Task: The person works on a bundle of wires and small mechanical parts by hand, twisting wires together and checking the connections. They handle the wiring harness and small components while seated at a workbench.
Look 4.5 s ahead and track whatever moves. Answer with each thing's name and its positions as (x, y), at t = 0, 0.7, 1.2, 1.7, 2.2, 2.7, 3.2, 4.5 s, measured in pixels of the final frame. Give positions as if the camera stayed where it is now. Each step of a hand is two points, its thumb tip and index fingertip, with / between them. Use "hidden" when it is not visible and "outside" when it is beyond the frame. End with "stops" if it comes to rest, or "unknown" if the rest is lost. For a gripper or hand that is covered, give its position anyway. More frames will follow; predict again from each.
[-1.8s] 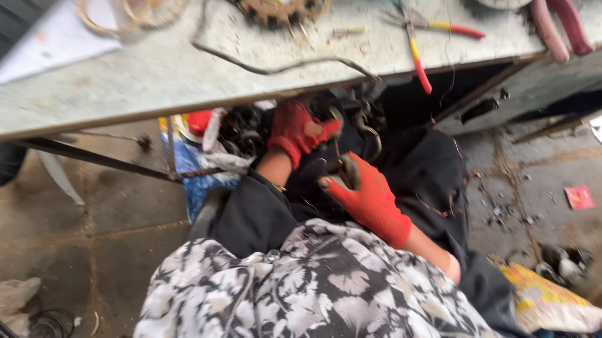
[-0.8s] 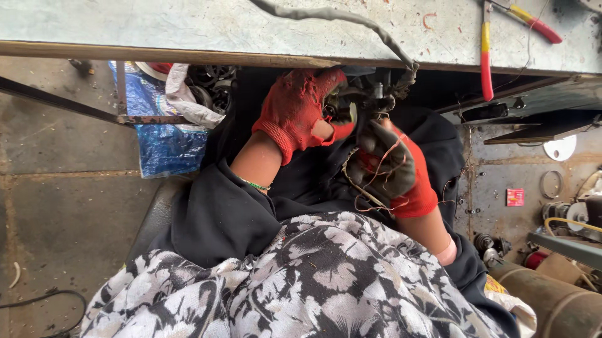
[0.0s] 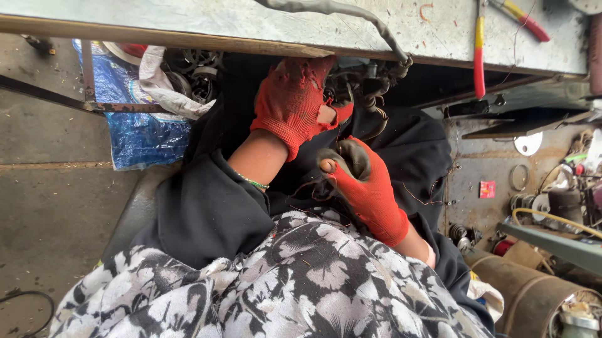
small metal stator with wiring harness: (354, 80) (342, 80) (329, 103) (362, 132) (361, 121) (360, 111) (422, 123) outside
loose strands of thin copper wire: (318, 186) (470, 141) (520, 129) (478, 159) (521, 155) (531, 162) (572, 162) (463, 170)
left hand: (350, 102)/(333, 55) (337, 99)/(317, 47) (335, 126)/(308, 58) (355, 175)/(358, 148) (339, 120)/(347, 84) (359, 130)/(365, 107) (406, 102)/(426, 78) outside
right hand: (320, 161)/(331, 158) (520, 152)/(508, 128) (554, 164)/(541, 128) (513, 182)/(502, 155) (566, 188)/(558, 159) (598, 203)/(594, 173) outside (363, 86)/(404, 35)

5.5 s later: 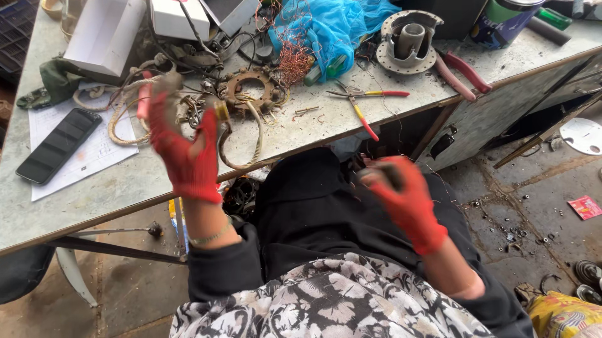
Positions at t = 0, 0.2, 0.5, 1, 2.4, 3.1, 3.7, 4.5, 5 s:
loose strands of thin copper wire: (369, 171) (385, 174) (406, 199) (420, 184) (370, 178) (348, 180) (391, 225) (426, 208) (395, 216)
left hand: (218, 109)/(175, 80) (314, 163)/(285, 126) (409, 237)/(425, 166) (391, 200)/(408, 173) (316, 146)/(321, 137) (309, 155)/(311, 141) (410, 225)/(407, 177) (395, 204)/(399, 197) (426, 231)/(429, 203)
right hand: (369, 182)/(374, 170) (408, 190)/(408, 192) (439, 226)/(420, 214) (448, 194)/(461, 160) (439, 215)/(431, 190) (424, 167)/(425, 155) (398, 230)/(401, 215) (583, 165)/(601, 152) (484, 237)/(451, 217)

